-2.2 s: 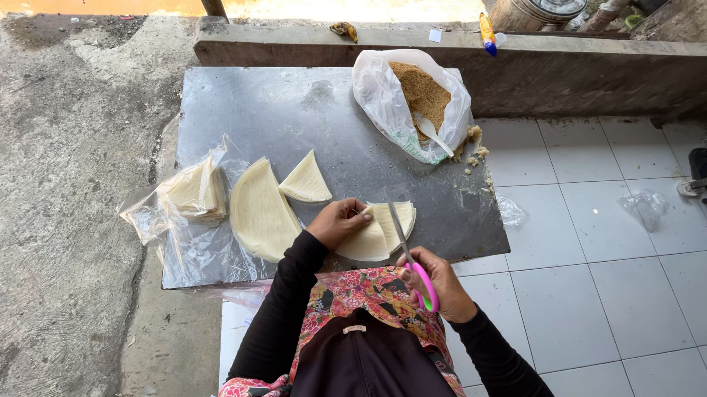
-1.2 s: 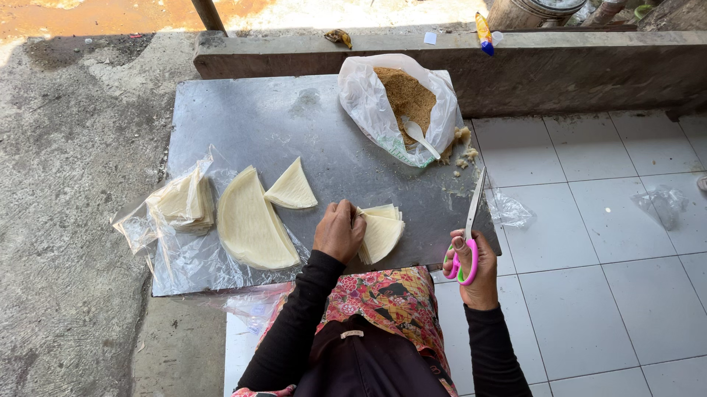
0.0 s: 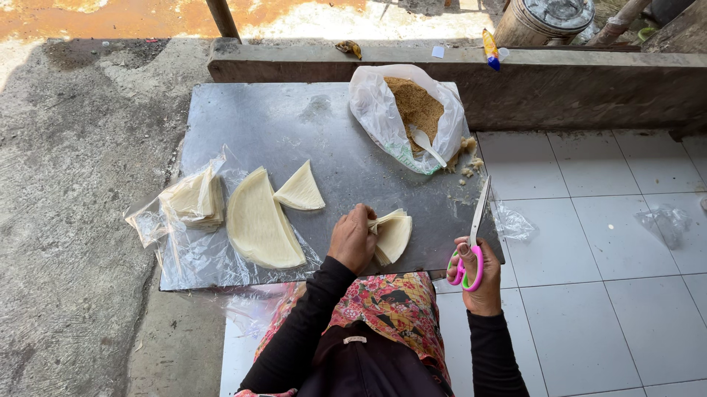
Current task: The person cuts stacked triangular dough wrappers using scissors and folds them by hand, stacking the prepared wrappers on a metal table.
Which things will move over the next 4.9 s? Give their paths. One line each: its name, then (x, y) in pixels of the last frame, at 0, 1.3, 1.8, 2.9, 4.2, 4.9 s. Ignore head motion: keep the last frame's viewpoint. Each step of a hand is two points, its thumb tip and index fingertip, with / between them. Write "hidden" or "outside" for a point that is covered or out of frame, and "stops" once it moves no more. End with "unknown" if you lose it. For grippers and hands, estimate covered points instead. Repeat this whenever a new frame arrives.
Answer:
triangular wrapper stack: (392, 234) (301, 189) (304, 187) (278, 146) stops
large rounded wrapper stack: (260, 222) (260, 222) (260, 222) (260, 222) (331, 207) (358, 220)
left hand: (373, 230)/(370, 216) (313, 173)/(305, 158) (317, 178)/(301, 166) (279, 127)/(263, 114) (327, 183)/(320, 174) (328, 222)/(302, 189)

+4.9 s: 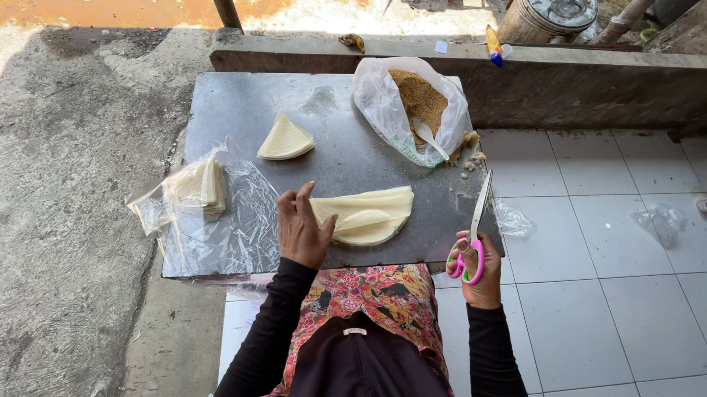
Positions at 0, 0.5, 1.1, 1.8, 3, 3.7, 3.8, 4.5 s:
pink and green scissors: (473, 235) (471, 234) (429, 297) (415, 272) (407, 278) (413, 277) (414, 278) (407, 266)
left hand: (333, 217)/(308, 183) (365, 236)/(364, 224) (381, 241)/(362, 202) (378, 249)/(370, 228) (372, 247)/(377, 233) (365, 229)/(359, 208) (366, 229)/(359, 202) (368, 229)/(356, 199)
right hand: (463, 242)/(459, 236) (461, 243)/(458, 238) (429, 309)/(422, 313) (423, 275)/(410, 289) (398, 289)/(405, 290) (400, 293)/(408, 288) (402, 296)/(415, 293) (394, 275)/(406, 284)

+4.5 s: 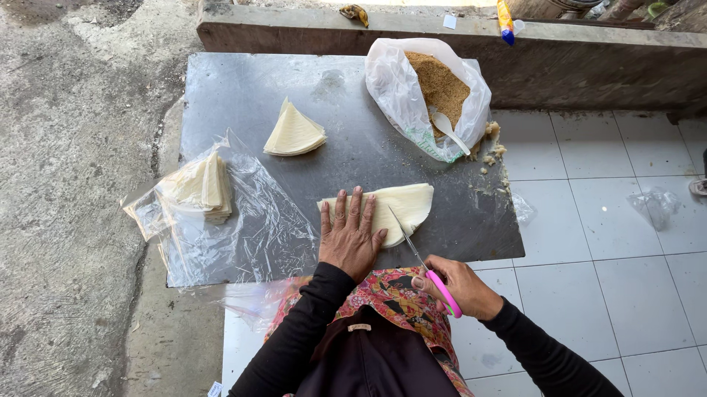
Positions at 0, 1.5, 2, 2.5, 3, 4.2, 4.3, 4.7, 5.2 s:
pink and green scissors: (426, 268) (420, 257) (414, 248) (415, 245) (416, 245) (446, 285) (444, 290) (438, 300) (435, 324)
large rounded wrapper stack: (379, 213) (374, 216) (376, 214) (377, 213) (382, 214) (369, 221) (370, 221) (372, 219) (370, 231)
left hand: (383, 229)/(369, 195) (378, 231)/(363, 197) (379, 230)/(363, 196) (378, 228)/(363, 195) (377, 225)/(365, 196) (365, 222)/(352, 198) (365, 220)/(351, 200) (366, 214)/(351, 201) (356, 230)/(363, 220)
right hand: (414, 279)/(424, 285) (410, 270)/(423, 278) (401, 266)/(422, 266) (406, 260)/(423, 267) (404, 256)/(416, 266) (440, 302)/(433, 297) (437, 305)/(430, 300) (433, 313)/(425, 308) (434, 342)/(418, 334)

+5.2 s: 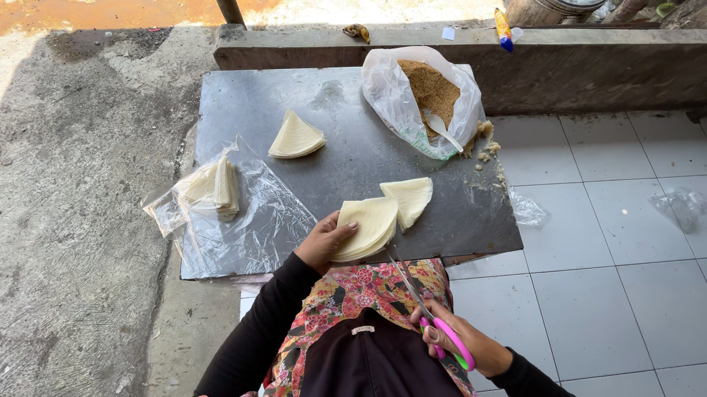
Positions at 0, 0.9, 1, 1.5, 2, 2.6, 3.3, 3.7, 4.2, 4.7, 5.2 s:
pink and green scissors: (426, 312) (402, 293) (397, 290) (393, 288) (394, 286) (388, 277) (383, 271) (379, 269) (379, 271) (375, 267) (463, 228)
large rounded wrapper stack: (366, 228) (366, 248) (366, 248) (365, 248) (364, 246) (365, 249) (362, 252) (362, 255) (361, 255) (355, 264) (358, 264)
left hand: (352, 226)/(359, 218) (348, 234)/(359, 241) stops
right hand: (424, 328)/(412, 324) (402, 311)/(401, 308) (397, 307)/(397, 306) (392, 310)/(398, 306) (395, 311)/(399, 304) (389, 301)/(394, 295) (388, 294)/(388, 288) (381, 296)/(386, 289) (380, 294)/(384, 290) (374, 288)/(375, 283) (463, 261)/(484, 229)

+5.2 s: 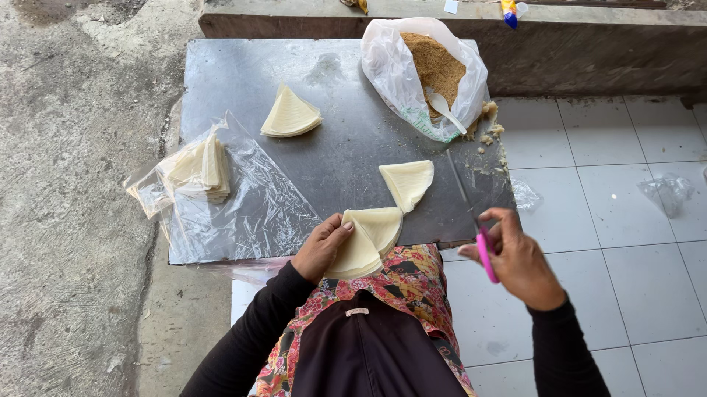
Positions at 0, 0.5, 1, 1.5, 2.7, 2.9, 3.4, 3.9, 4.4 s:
pink and green scissors: (475, 222) (476, 204) (470, 206) stops
large rounded wrapper stack: (356, 253) (351, 255) (353, 266) (331, 268) (331, 263) (336, 282) (350, 281) (349, 280) (348, 270)
triangular wrapper stack: (407, 182) (407, 182) (407, 182) (407, 182) (407, 182) (407, 182) (407, 182) (403, 185) (395, 190)
triangular wrapper stack: (380, 226) (380, 226) (380, 226) (367, 232) (338, 304) (335, 276) hidden hidden hidden
left hand: (348, 225)/(359, 226) (341, 233)/(353, 233) (337, 246)/(350, 242) (311, 251)/(324, 245) (325, 253)/(337, 248) (315, 255)/(333, 249) (350, 282)/(346, 256) (334, 272)/(327, 248) (331, 263)/(325, 238)
right hand: (465, 252)/(487, 219) (473, 234)/(496, 209) (432, 211)/(438, 197) (370, 233)/(375, 212) (348, 293)/(340, 266) (341, 278)/(340, 253) (355, 257)/(358, 238) (411, 196)/(409, 165) (397, 203)/(395, 182)

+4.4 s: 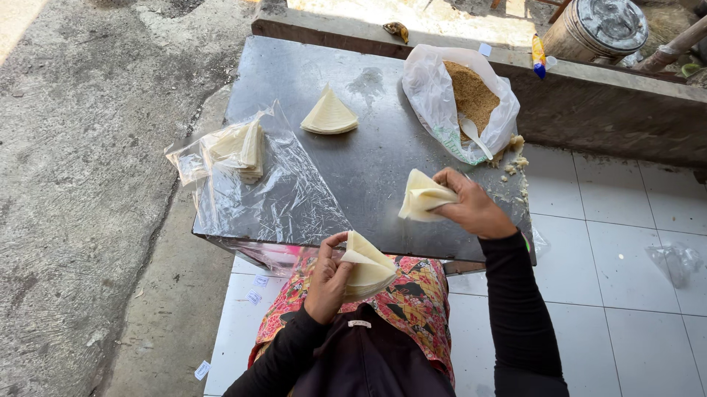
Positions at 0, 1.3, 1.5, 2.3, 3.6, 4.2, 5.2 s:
large rounded wrapper stack: (367, 268) (377, 306) (369, 317) (293, 256) (278, 170) (269, 167) (266, 177)
clear plastic bag of wrappers: (247, 176) (247, 176) (247, 176) (258, 183) (268, 185) (264, 185) (243, 176)
left hand: (351, 258)/(349, 233) (324, 295)/(311, 283) (309, 280)/(294, 277) (275, 253)/(271, 237) (299, 282)/(297, 262) (305, 286)/(301, 270) (302, 215)/(293, 213)
right hand: (426, 210)/(426, 190) (388, 305)/(379, 284) (379, 316)/(369, 295) (307, 249)/(301, 227) (299, 183)/(300, 165) (293, 186)/(288, 160) (466, 222)/(472, 203)

